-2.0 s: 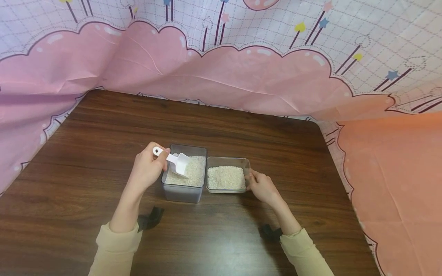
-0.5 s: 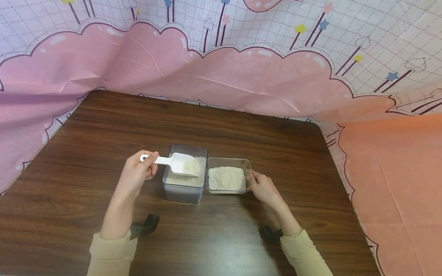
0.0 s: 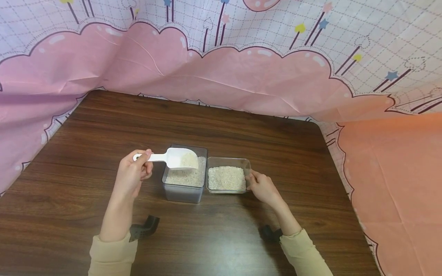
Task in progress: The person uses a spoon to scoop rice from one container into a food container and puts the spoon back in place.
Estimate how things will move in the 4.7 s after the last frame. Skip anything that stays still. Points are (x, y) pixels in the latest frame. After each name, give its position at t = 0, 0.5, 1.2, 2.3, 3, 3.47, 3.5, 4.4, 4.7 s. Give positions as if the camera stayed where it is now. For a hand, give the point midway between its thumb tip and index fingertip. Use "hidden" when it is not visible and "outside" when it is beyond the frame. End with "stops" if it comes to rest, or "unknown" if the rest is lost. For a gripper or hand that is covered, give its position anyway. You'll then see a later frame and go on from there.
white plastic scoop: (170, 158) (169, 155) (193, 150) (212, 150) (213, 152) (185, 146) (181, 147) (174, 161) (178, 162)
left hand: (156, 154) (151, 151) (177, 147) (200, 142) (208, 143) (172, 144) (168, 144) (166, 152) (172, 151)

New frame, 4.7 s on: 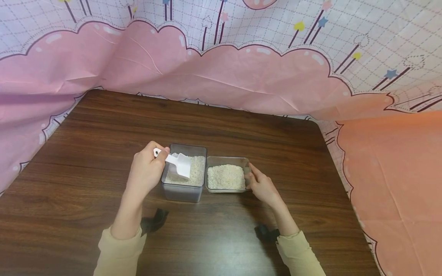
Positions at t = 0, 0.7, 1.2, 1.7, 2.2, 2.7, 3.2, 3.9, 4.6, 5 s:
white plastic scoop: (177, 162) (179, 165) (177, 165) (174, 164) (167, 160) (169, 155) (179, 153) (205, 151) (204, 148) (185, 144)
left hand: (171, 151) (175, 157) (173, 157) (163, 157) (152, 153) (151, 150) (163, 148) (196, 140) (193, 139) (170, 136)

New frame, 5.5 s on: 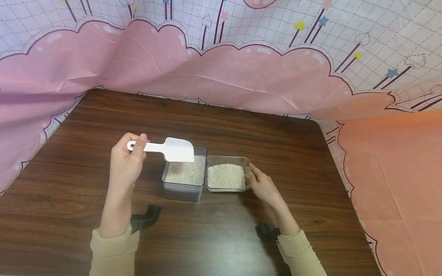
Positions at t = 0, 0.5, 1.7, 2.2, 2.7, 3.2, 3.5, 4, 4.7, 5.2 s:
white plastic scoop: (166, 149) (170, 156) (180, 163) (175, 164) (170, 161) (166, 158) (169, 156) (186, 151) (205, 149) (209, 150)
left hand: (151, 140) (166, 145) (185, 156) (171, 154) (159, 153) (152, 150) (154, 148) (171, 144) (194, 140) (204, 140)

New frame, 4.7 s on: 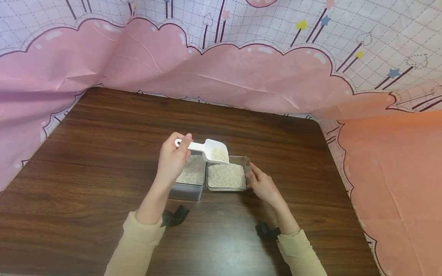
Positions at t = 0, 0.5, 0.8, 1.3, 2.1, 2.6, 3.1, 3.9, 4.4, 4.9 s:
white plastic scoop: (206, 149) (210, 150) (212, 150) (195, 141) (168, 147) (173, 159) (181, 163) (180, 164) (178, 162) (169, 158)
left hand: (195, 140) (205, 139) (206, 139) (179, 135) (154, 139) (167, 148) (178, 153) (178, 154) (169, 153) (157, 152)

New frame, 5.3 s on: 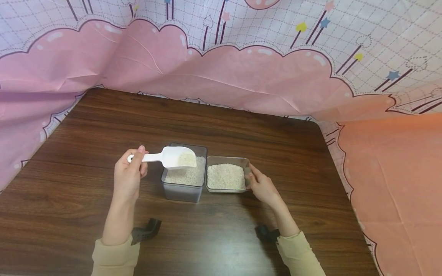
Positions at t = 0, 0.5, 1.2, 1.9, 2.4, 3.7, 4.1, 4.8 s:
white plastic scoop: (166, 157) (182, 149) (221, 153) (224, 155) (211, 144) (174, 160) (178, 163) (177, 164)
left hand: (151, 151) (167, 144) (211, 143) (219, 145) (200, 136) (170, 149) (174, 154) (173, 155)

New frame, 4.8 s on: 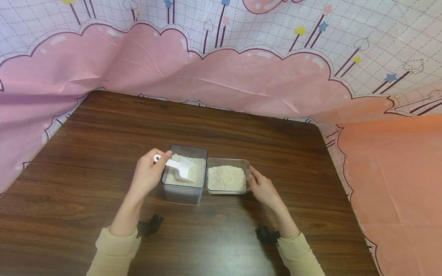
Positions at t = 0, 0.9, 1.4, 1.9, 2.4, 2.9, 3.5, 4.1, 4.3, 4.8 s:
white plastic scoop: (178, 166) (173, 159) (176, 153) (194, 149) (212, 156) (217, 155) (172, 149) (173, 164) stops
left hand: (174, 157) (160, 151) (162, 145) (181, 140) (208, 146) (212, 146) (164, 145) (163, 153) (163, 154) (165, 156)

